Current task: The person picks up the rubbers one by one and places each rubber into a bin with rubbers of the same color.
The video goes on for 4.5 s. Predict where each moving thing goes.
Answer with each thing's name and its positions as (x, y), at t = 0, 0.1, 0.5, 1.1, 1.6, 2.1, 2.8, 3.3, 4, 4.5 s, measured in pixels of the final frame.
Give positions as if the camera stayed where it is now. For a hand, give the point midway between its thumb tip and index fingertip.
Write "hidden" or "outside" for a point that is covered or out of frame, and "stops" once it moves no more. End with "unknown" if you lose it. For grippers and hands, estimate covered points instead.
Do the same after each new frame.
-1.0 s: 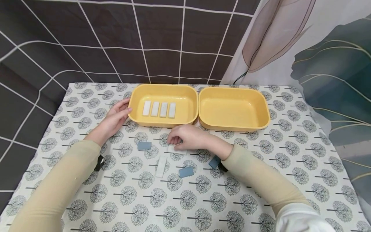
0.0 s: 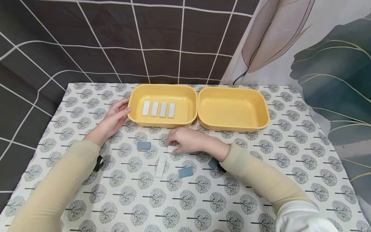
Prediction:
white rectangular rubber: (175, 150) (175, 150) (175, 150) (174, 150) (174, 151) (178, 145) (183, 127) (184, 111) (183, 108) (181, 108)
right hand: (171, 151) (171, 151) (172, 151) (172, 153) (173, 154) (178, 147) (180, 122) (184, 105) (185, 101) (182, 101)

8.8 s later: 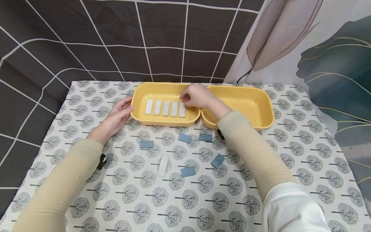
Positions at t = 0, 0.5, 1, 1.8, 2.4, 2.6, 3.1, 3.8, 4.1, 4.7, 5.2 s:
white rectangular rubber: (163, 165) (163, 165) (163, 165) (163, 165) (163, 165) (163, 165) (163, 165) (163, 165) (163, 165) (163, 164) (167, 154)
right hand: (185, 101) (184, 101) (183, 100) (176, 108) (169, 132) (167, 143) (162, 157) (166, 160) (166, 160) (167, 160) (169, 151)

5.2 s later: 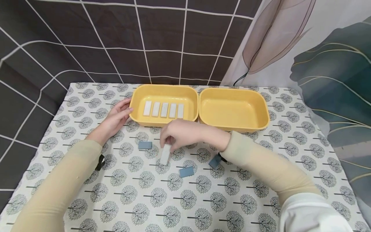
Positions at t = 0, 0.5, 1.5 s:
white rectangular rubber: (166, 154) (176, 129) (189, 105)
right hand: (168, 151) (180, 125) (192, 100)

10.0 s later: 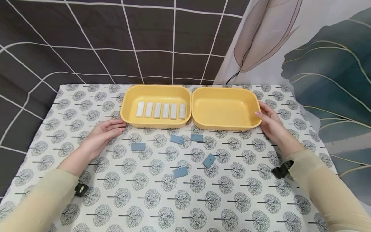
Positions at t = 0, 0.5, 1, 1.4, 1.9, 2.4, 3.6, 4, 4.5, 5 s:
blue rectangular rubber: (138, 147) (138, 147) (138, 147) (138, 147) (138, 148) (140, 148) (159, 133) (170, 124) (180, 114) (192, 101)
left hand: (124, 126) (131, 137) (136, 144) (137, 146) (137, 149) (140, 149) (159, 130) (171, 120) (183, 107) (194, 96)

